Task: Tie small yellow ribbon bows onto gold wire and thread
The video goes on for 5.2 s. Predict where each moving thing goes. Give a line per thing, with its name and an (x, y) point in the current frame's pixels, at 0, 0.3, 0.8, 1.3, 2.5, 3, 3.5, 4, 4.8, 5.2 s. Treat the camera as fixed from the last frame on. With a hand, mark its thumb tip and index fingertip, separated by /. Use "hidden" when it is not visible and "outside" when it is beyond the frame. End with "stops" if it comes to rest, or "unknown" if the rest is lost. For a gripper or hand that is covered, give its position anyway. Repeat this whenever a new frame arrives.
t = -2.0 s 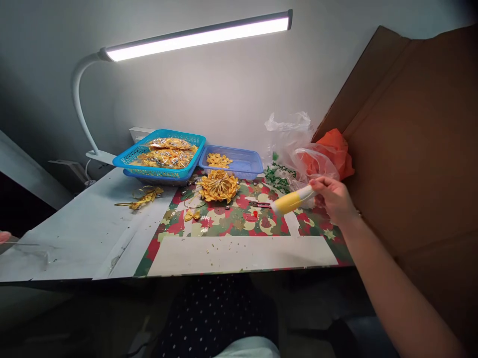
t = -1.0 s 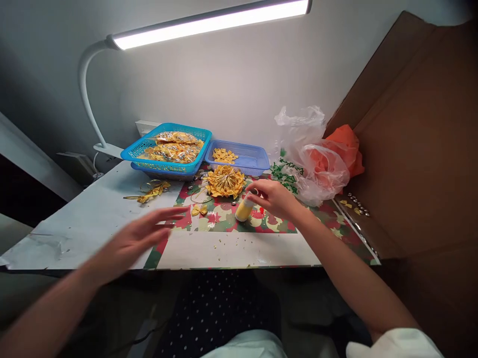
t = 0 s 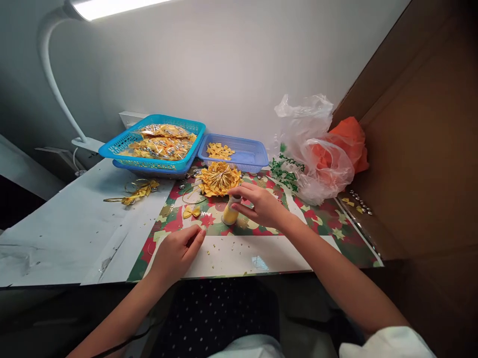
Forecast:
yellow thread cone: (232, 210) (231, 208) (231, 208) (231, 208) (295, 189) (338, 199) (343, 202) stops
small thread snips: (262, 199) (262, 199) (268, 196) (239, 244) (321, 188) (354, 195) (306, 205) (310, 236) stops
length of yellow thread: hidden hidden hidden hidden hidden hidden hidden hidden (150, 278) outside
right hand: (231, 205)/(226, 199) (255, 195)/(250, 187) (274, 196)/(275, 201) (238, 239)/(232, 250) (296, 184)/(308, 189) (342, 185)/(350, 195) (304, 210)/(310, 216) (264, 231)/(264, 217) (258, 234)/(253, 247) (153, 318)/(158, 292)

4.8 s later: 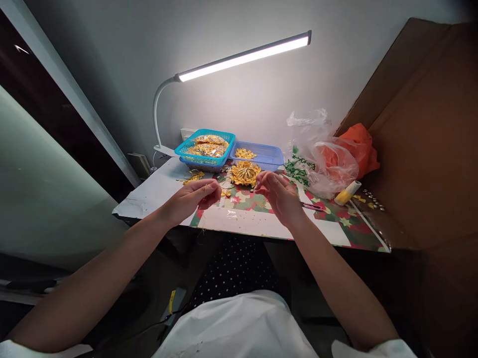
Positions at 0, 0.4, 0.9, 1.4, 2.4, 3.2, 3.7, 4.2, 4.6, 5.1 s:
length of yellow thread: (219, 195) (200, 227) (198, 223) (198, 214) (209, 206) (213, 179) (211, 164) (208, 161) (229, 157) (242, 154)
left hand: (222, 186)/(217, 201) (214, 169)/(210, 187) (211, 169)/(207, 187) (212, 171)/(204, 189) (206, 179)/(200, 198) (187, 188)/(196, 175) (84, 179)/(32, 168) (207, 178)/(208, 158) (191, 207)/(220, 209) (162, 230)/(167, 223)
right hand: (267, 172)/(266, 189) (211, 230)/(212, 222) (205, 211)/(197, 210) (196, 215)/(196, 218) (209, 206)/(210, 207) (226, 182)/(224, 189) (228, 161)/(225, 171) (215, 147)/(212, 157) (246, 111)/(240, 119) (340, 83)/(336, 88)

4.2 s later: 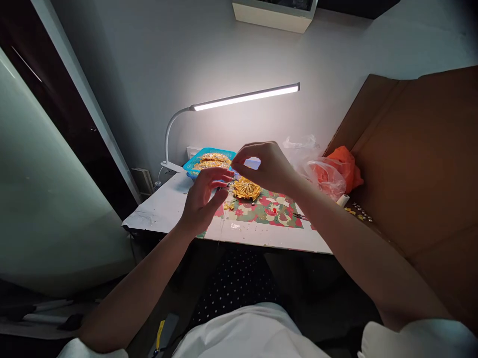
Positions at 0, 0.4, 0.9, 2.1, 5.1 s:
length of yellow thread: (230, 175) (242, 173) (250, 170) (245, 190) (246, 245)
left hand: (230, 188)/(228, 173) (212, 213)/(231, 217) (173, 240)/(177, 233) (135, 242)/(146, 230) (172, 218)/(149, 244)
right hand: (235, 165)/(233, 172) (258, 140)/(253, 145) (323, 121)/(321, 124) (344, 164)/(345, 168) unknown

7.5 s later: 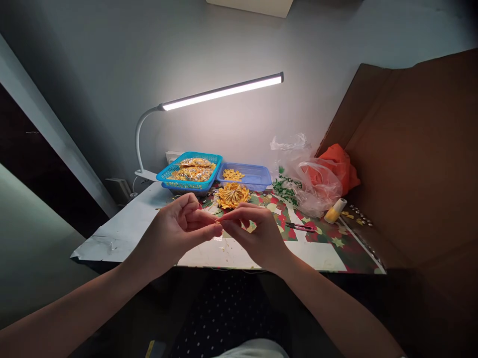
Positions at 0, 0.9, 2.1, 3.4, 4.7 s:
length of yellow thread: (220, 225) (227, 218) (216, 267) (231, 209) (238, 208)
left hand: (223, 226)/(188, 219) (212, 215)/(197, 217) (196, 229)/(181, 226) (169, 214)/(166, 220) (165, 219)/(169, 216)
right hand: (219, 220)/(217, 229) (264, 209)/(266, 216) (279, 215)/(282, 230) (289, 216)/(292, 224) (305, 210)/(328, 222)

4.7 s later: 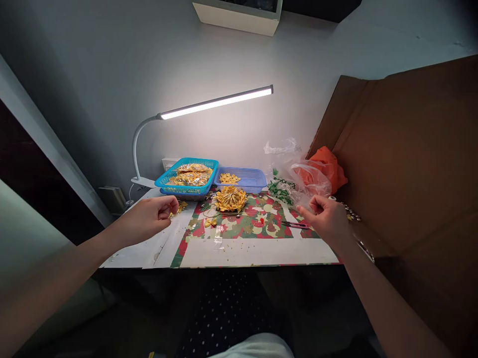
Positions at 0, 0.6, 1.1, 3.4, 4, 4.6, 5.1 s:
length of yellow thread: (238, 208) (240, 208) (242, 212) (226, 285) (234, 294) (242, 194) (254, 201)
right hand: (298, 207)/(318, 216) (308, 208)/(319, 214) (310, 212)/(318, 215) (280, 209)/(258, 191) (280, 216)/(303, 213) (325, 182)/(348, 191) (332, 211)/(346, 218)

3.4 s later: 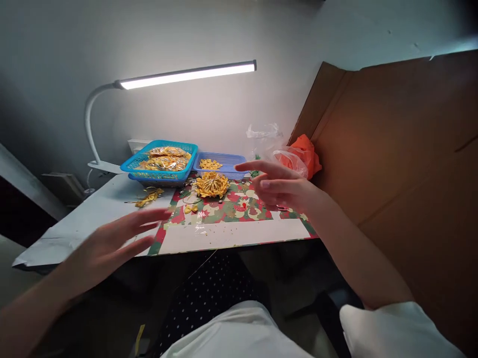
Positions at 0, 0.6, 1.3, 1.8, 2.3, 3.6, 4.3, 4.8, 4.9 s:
length of yellow thread: (205, 262) (214, 269) (222, 174) (235, 183) (186, 281) (203, 276) (186, 263) (207, 209) (204, 214)
right hand: (260, 187)/(238, 170) (260, 193)/(281, 191) (302, 164)/(321, 172) (307, 190)/(318, 196) (223, 228)/(236, 243) (268, 283)/(285, 286) (184, 252)/(193, 245) (207, 206)/(212, 210) (211, 203)/(216, 207)

